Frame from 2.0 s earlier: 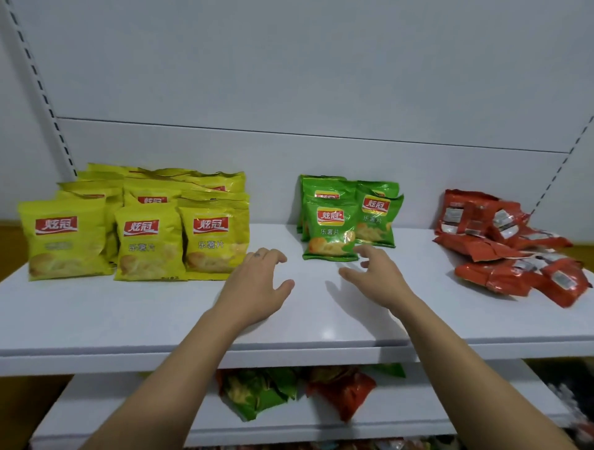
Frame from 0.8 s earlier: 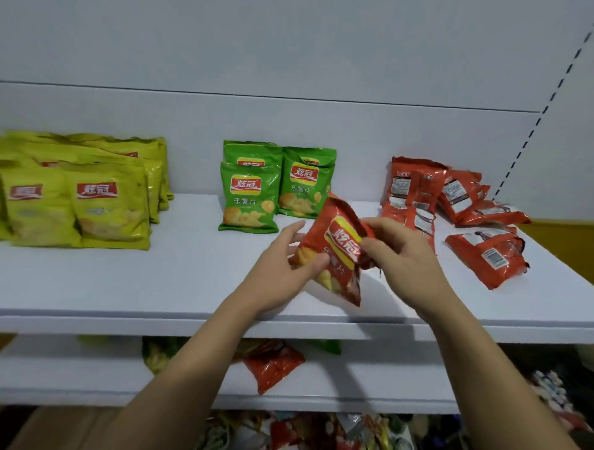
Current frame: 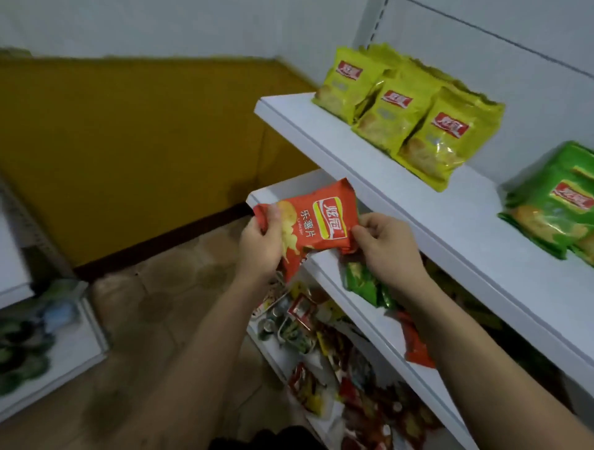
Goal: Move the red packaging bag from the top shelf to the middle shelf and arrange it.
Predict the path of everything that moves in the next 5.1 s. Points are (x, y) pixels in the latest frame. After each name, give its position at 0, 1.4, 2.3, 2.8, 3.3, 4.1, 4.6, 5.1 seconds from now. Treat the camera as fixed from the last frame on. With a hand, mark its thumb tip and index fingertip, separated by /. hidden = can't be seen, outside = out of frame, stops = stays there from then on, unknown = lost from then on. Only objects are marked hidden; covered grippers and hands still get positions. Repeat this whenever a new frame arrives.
red chip bag: (311, 225) (320, 179) (336, 169) stops
red chip bag: hidden (364, 229) (364, 229) (364, 222) (369, 229) (306, 206) (298, 196) (326, 169)
left hand: (274, 201)/(286, 218) (290, 203)/(288, 200) (291, 203)/(290, 197) (318, 224)/(319, 218) (322, 229)/(322, 224) (298, 209)/(296, 207) (284, 197)/(278, 195) (288, 213)/(287, 208)
right hand: (356, 225)/(346, 236) (331, 177)/(331, 176) (352, 170)/(358, 182) (351, 234)/(371, 221) (369, 244)/(375, 224) (328, 210)/(326, 210) (327, 193)/(326, 193) (341, 157)/(343, 154)

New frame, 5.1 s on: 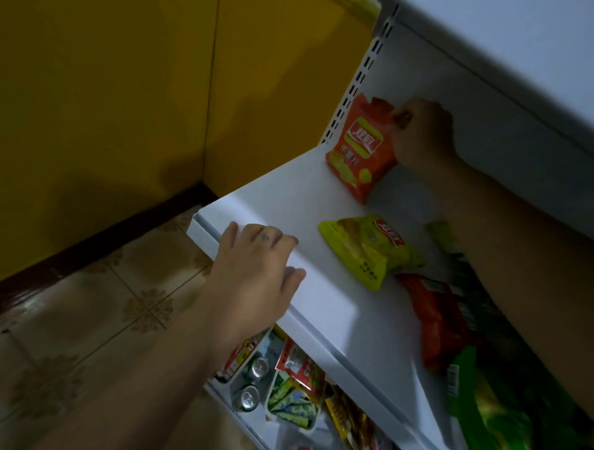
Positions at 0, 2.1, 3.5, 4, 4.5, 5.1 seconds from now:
red chip bag: (364, 147) (392, 138) (392, 138) (392, 138) (392, 138) hidden
red chip bag: (441, 317) (467, 350) (345, 156) (356, 153) (385, 186) (385, 186)
left hand: (301, 266)/(292, 244) (459, 303)/(416, 279) (305, 254)/(301, 224) (298, 269)/(293, 243) (354, 313)/(340, 270) outside/(508, 385)
right hand: (397, 121)/(396, 115) (572, 313)/(488, 298) (385, 144)/(379, 141) (405, 139)/(400, 138) (465, 250)/(473, 236) outside/(569, 426)

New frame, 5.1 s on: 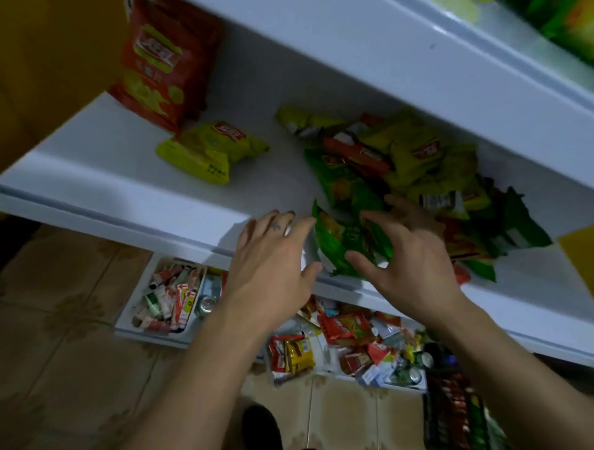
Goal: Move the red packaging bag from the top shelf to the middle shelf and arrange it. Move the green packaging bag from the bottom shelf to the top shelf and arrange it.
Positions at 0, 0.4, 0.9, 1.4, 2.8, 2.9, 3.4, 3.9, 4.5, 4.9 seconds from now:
green chip bag: (337, 243) (335, 238) (400, 289) outside outside outside outside outside stops
left hand: (322, 254)/(317, 204) (332, 259)/(338, 239) (403, 346)/(412, 331) (563, 331)/(565, 378) outside outside outside outside outside outside
right hand: (349, 253)/(364, 212) (340, 289)/(352, 233) (440, 286)/(419, 268) outside outside outside outside outside outside outside

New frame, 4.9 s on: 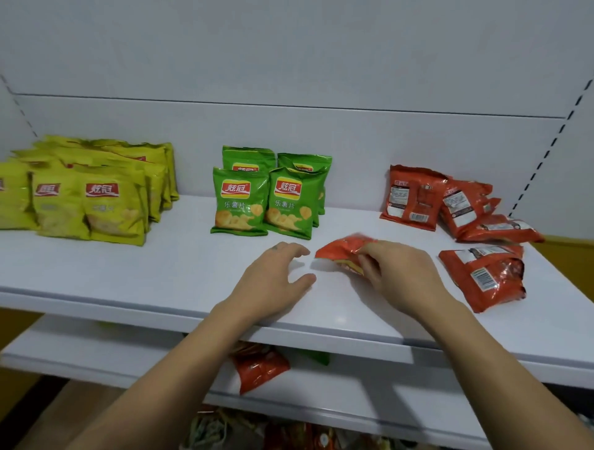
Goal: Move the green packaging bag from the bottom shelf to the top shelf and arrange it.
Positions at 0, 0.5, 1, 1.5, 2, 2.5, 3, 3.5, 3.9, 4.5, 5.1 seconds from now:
red chip bag: (346, 252) (244, 264) outside outside (11, 317) (79, 278) (85, 284) (108, 274) (88, 283) stops
yellow chip bag: (109, 311) (109, 311) (109, 311) (109, 311) (109, 311) (109, 311) (102, 320) (103, 319) (106, 319) (87, 331) (24, 411)
left hand: (315, 274)/(309, 247) (236, 278)/(237, 267) outside outside (37, 347)/(31, 332) (100, 328)/(105, 306) (92, 336)/(103, 329) (98, 344)/(102, 324) (97, 340)/(102, 323) (62, 351)/(76, 341) outside
right hand: (359, 251)/(359, 253) (278, 214)/(277, 229) outside (22, 360)/(29, 359) (83, 276)/(81, 280) (132, 242)/(144, 242) (144, 248)/(148, 248) (162, 239)/(169, 233) (148, 245)/(160, 233) (104, 309)/(109, 303) (47, 387)/(53, 364)

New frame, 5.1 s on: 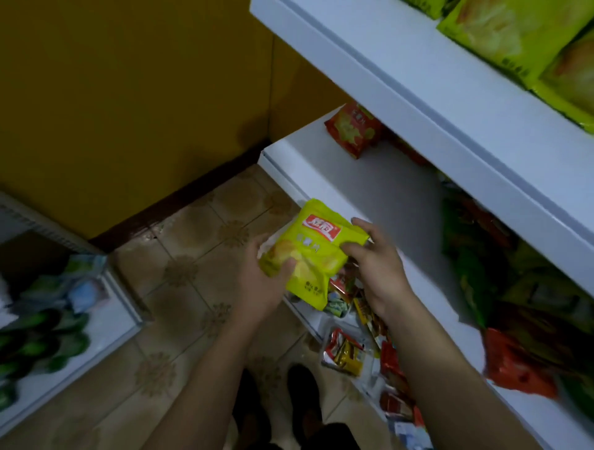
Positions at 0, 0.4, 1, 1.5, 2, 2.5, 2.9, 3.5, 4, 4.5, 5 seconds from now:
yellow chip bag: (312, 251) (260, 244) (414, 99) (567, 10) outside outside outside outside outside stops
left hand: (297, 255)/(276, 238) (230, 271)/(221, 266) (313, 170)/(299, 155) (446, 13)/(459, 17) outside outside outside outside outside (425, 74)/outside (303, 228)/(276, 179)
right hand: (342, 245)/(348, 220) (304, 233)/(296, 225) (577, 42)/(574, 50) outside outside outside outside outside/(486, 10) outside (475, 91)/(510, 11) (323, 265)/(341, 198)

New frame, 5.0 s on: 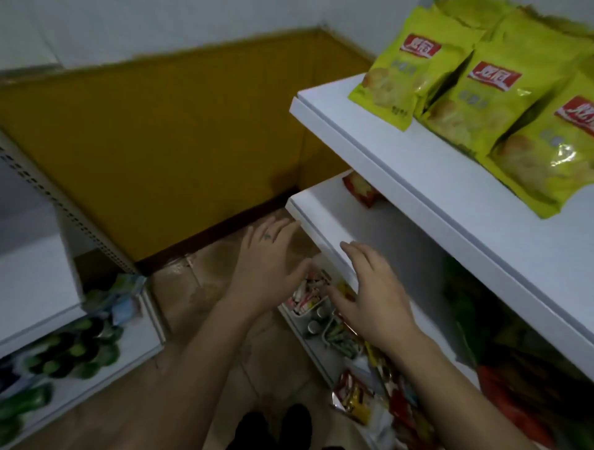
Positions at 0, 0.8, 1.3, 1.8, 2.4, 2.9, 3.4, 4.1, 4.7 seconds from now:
green chip bag: (471, 329) (466, 326) (470, 366) outside outside outside outside outside outside
left hand: (313, 256)/(298, 220) (419, 346)/(418, 310) (453, 374)/(421, 308) outside/(491, 409) outside outside outside outside outside
right hand: (325, 284)/(341, 236) (463, 342)/(496, 339) (488, 356)/(485, 359) outside outside outside outside outside outside

